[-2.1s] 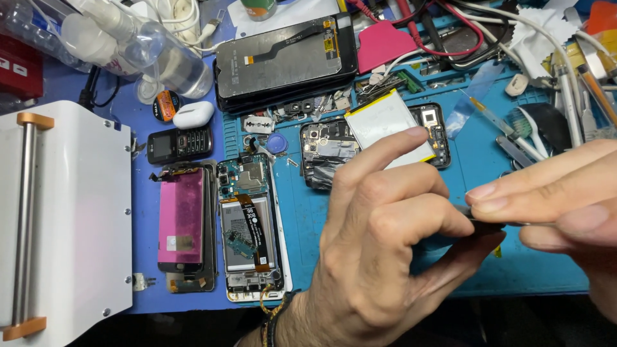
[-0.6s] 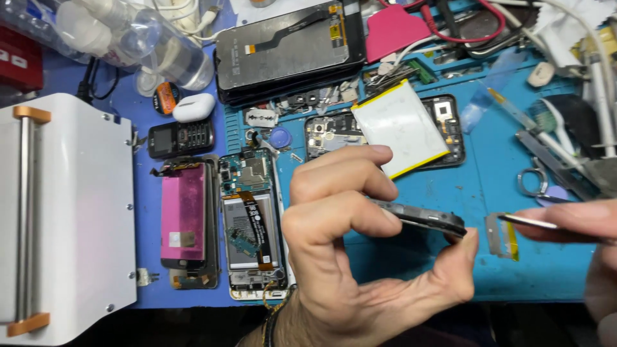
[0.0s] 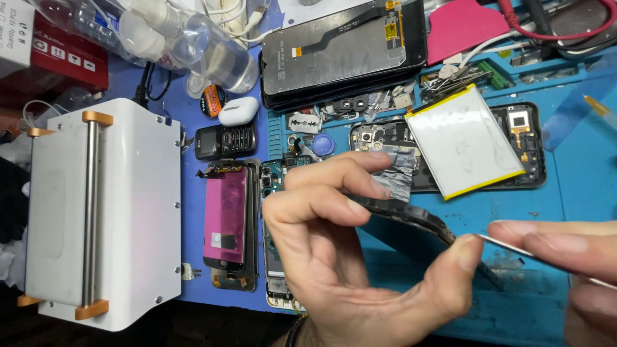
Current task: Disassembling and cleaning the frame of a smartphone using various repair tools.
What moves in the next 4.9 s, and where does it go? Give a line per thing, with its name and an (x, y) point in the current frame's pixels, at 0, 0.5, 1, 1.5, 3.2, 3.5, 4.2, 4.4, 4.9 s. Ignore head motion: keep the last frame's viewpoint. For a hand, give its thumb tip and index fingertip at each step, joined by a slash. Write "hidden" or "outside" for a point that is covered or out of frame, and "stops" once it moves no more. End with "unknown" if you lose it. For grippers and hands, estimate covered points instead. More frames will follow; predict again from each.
black smartphone screen and frame: (410, 227) (399, 214) (419, 229) (437, 237) (439, 254) (440, 259) (481, 307) (484, 302) (464, 286)
metal pry spatula: (550, 262) (535, 252) (531, 267) (556, 259) (565, 274) (563, 282) (558, 302) (556, 311) (557, 288)
left hand: (454, 248)/(350, 208) (463, 217)/(351, 199) (486, 219)/(374, 218) (505, 240)/(394, 223) (481, 276)/(424, 219) (486, 280)/(421, 223) (542, 314)/(439, 272) (543, 309)/(440, 277) (528, 296)/(442, 252)
right hand: (575, 283)/(535, 243) (559, 276)/(520, 226) (540, 293)/(516, 247) (571, 291)/(535, 233) (581, 295)/(566, 261) unknown

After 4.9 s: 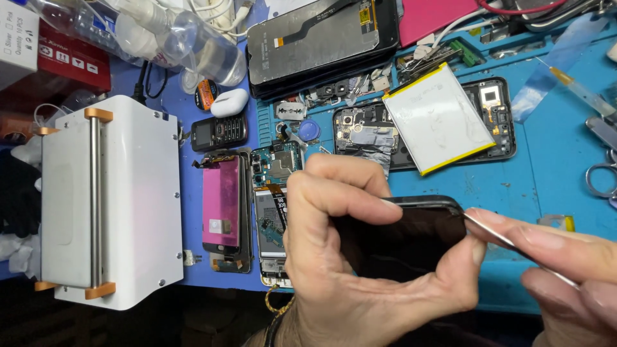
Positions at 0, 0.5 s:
metal pry spatula: (525, 254) (532, 237)
left hand: (464, 244)/(381, 205) (462, 227)/(392, 206)
right hand: (563, 276)/(540, 248) (567, 247)/(534, 217)

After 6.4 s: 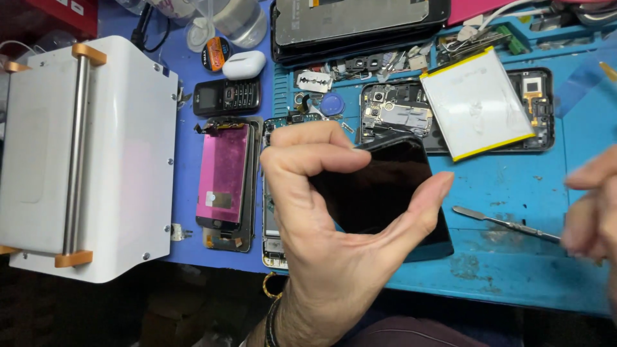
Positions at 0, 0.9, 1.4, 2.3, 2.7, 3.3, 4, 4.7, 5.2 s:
black smartphone screen and frame: (381, 193) (398, 157) (425, 178) (444, 174) (446, 180) (450, 185) (478, 215) (500, 239) (519, 243)
black tweezers: hidden (524, 166) (531, 167) (536, 207) (546, 234) (560, 239) (552, 241) (568, 270) (578, 268)
left hand: (438, 187)/(349, 155) (447, 158)/(377, 120) (467, 178)/(408, 152) (490, 185)/(441, 176) (501, 166)/(446, 186) (499, 149)/(457, 190) (526, 215)/(508, 222) (536, 222)/(525, 254) (536, 221)/(552, 264)
right hand: (611, 165)/(578, 167) (519, 169)/(519, 151) (499, 176)/(511, 140) (469, 203)/(508, 164) (488, 204)/(522, 187) (495, 195)/(528, 180) (522, 225)/(540, 207) (535, 245)/(551, 229) (545, 272)/(554, 228)

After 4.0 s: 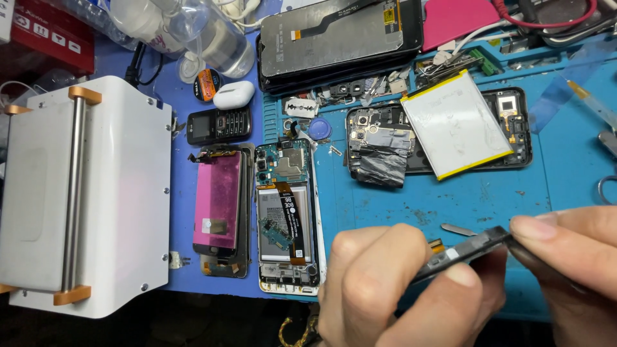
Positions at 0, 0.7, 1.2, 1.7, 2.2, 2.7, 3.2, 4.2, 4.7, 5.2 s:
black smartphone screen and frame: (458, 256) (479, 280) (496, 284) (501, 291) (500, 278) (511, 278) (509, 294) (544, 257) outside (605, 331)
black tweezers: (545, 268) (563, 297) (573, 295) (580, 302) (593, 277) (588, 288) (616, 311) outside outside outside
left hand: (505, 253)/(480, 267) (513, 260)/(497, 298) (513, 260)/(521, 308) (510, 270)/(527, 323) (531, 270)/(537, 304) (534, 271)/(542, 303) (565, 305)/(578, 318) (541, 252)/(500, 200) (555, 338)/outside outside
right hand: (515, 251)/(530, 234) (529, 272)/(542, 256) (542, 298)/(545, 255) (545, 325)/(537, 268) (570, 295)/(549, 233) (579, 297)/(583, 251) (576, 300)/(572, 264) outside outside outside

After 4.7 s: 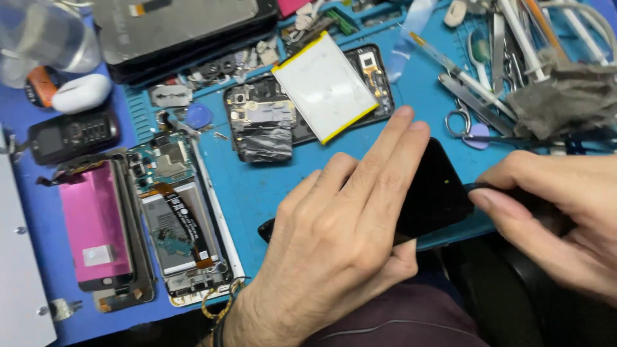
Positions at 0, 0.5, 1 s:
black smartphone screen and frame: (419, 198) (428, 205) (429, 207)
black tweezers: (516, 198) (512, 209) (508, 209)
left hand: (394, 226)/(414, 124) (415, 240)/(433, 146) (423, 238)/(438, 153)
right hand: (483, 203)/(483, 206) (479, 206)/(472, 210) (475, 210)/(476, 219)

